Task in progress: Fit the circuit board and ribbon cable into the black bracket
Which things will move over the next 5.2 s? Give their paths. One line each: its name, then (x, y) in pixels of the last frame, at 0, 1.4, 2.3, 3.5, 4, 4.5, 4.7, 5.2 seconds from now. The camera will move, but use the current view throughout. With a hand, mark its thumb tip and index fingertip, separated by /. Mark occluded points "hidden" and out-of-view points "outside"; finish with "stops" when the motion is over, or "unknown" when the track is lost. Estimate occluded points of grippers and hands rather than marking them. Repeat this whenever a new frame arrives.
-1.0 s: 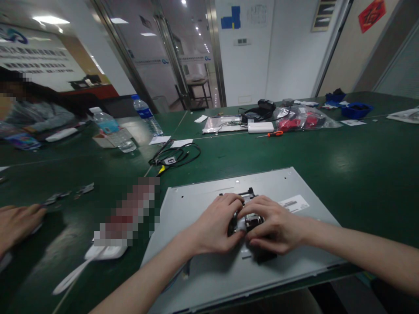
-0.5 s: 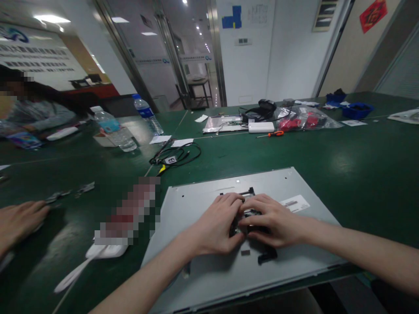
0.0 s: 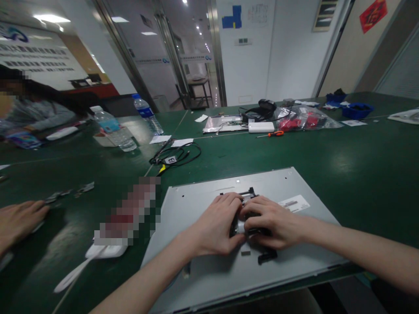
white flat ribbon cable: (240, 227) (242, 228) (244, 229) (244, 238) (244, 229) stops
left hand: (243, 238)/(246, 219) (242, 238)/(248, 217) (240, 226)/(245, 219) (242, 229)/(245, 218) (242, 229)/(244, 218) (242, 220)/(242, 218) stops
right hand: (254, 241)/(247, 236) (256, 245)/(251, 247) (254, 244)/(248, 246) (253, 250)/(249, 245) (253, 248)/(248, 247) (251, 247)/(245, 245) stops

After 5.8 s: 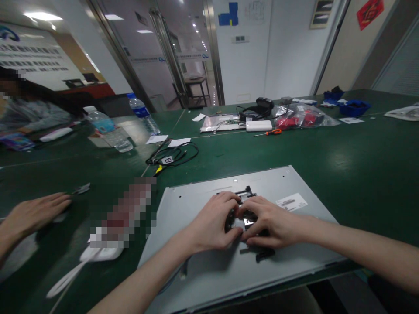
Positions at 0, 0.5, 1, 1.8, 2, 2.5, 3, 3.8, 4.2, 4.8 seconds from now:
left hand: (238, 231)/(240, 221) (240, 236)/(240, 221) (242, 238)/(243, 217) (244, 236)/(241, 215) (244, 236)/(240, 217) (245, 237)/(239, 218) (244, 235)/(240, 218) stops
right hand: (249, 247)/(244, 246) (249, 228)/(245, 229) (248, 232)/(240, 221) (248, 234)/(240, 219) (247, 234)/(240, 223) (248, 234)/(238, 219) (248, 234)/(235, 217) (249, 233)/(236, 217) stops

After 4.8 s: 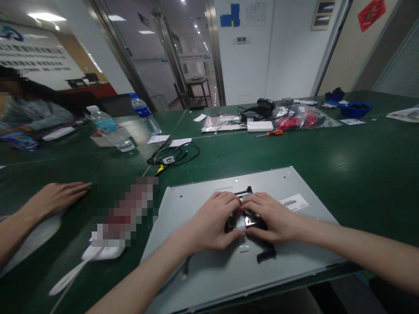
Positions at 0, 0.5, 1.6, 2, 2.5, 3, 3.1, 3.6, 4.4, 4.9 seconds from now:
left hand: (243, 235)/(244, 217) (243, 236)/(244, 217) (244, 237)/(243, 219) (242, 238)/(241, 220) (243, 244)/(244, 217) stops
right hand: (249, 233)/(240, 216) (249, 234)/(239, 216) (250, 233)/(243, 217) (251, 231)/(245, 229) (251, 241)/(242, 242) (252, 251)/(244, 247) (252, 251)/(244, 247) (252, 250)/(245, 246) (250, 249)/(243, 243) (248, 244)/(237, 232)

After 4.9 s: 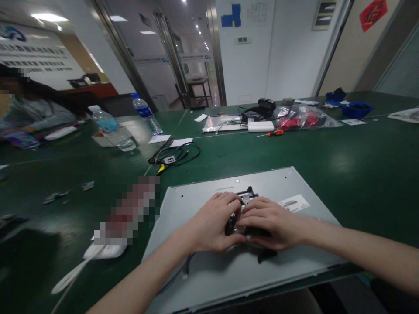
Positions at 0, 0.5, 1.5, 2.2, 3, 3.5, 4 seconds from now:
left hand: (245, 244)/(243, 221) (248, 245)/(244, 219) (242, 235)/(247, 217) stops

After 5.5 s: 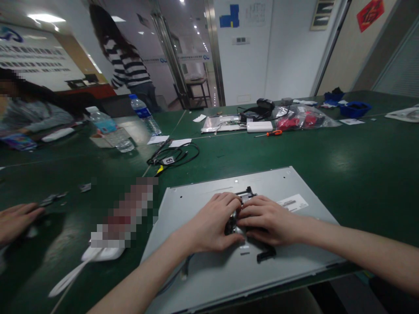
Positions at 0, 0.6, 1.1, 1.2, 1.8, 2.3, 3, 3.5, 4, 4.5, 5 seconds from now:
left hand: (244, 242)/(247, 215) (244, 243)/(247, 217) (247, 248)/(245, 218) (248, 250)/(245, 218) (249, 248)/(245, 218) (247, 245)/(245, 217) (240, 236)/(243, 220) (245, 244)/(245, 216) (249, 251)/(246, 214) (252, 254)/(249, 212) (252, 245)/(248, 212)
right hand: (247, 238)/(237, 230) (248, 238)/(238, 234) (252, 244)/(241, 243) (253, 244)/(241, 244) (250, 249)/(243, 245) (253, 255)/(246, 251) (251, 249)/(244, 247) (251, 230)/(243, 220) (250, 235)/(241, 217) stops

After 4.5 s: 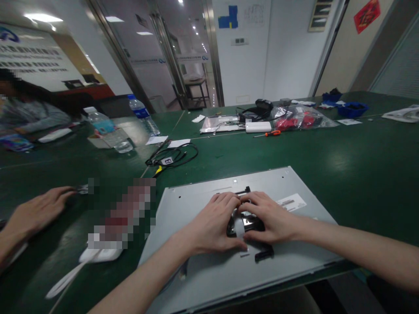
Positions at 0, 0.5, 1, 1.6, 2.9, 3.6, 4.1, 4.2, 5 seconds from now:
white flat ribbon cable: (240, 228) (240, 226) (242, 234) (241, 235) (242, 236) (243, 237) stops
left hand: (250, 253)/(247, 211) (250, 244)/(246, 211) (236, 219)/(237, 211) (235, 214)/(235, 214) (237, 221)/(236, 217) (240, 229)/(241, 213) (239, 230)/(240, 215) (239, 229)/(239, 216) (237, 221)/(237, 217)
right hand: (247, 238)/(238, 216) (248, 236)/(238, 215) (248, 235)/(237, 212) (247, 235)/(235, 208) (244, 236)/(235, 206) (245, 235)/(235, 206) (244, 238)/(235, 207) (243, 238)/(235, 207) (243, 244)/(241, 238)

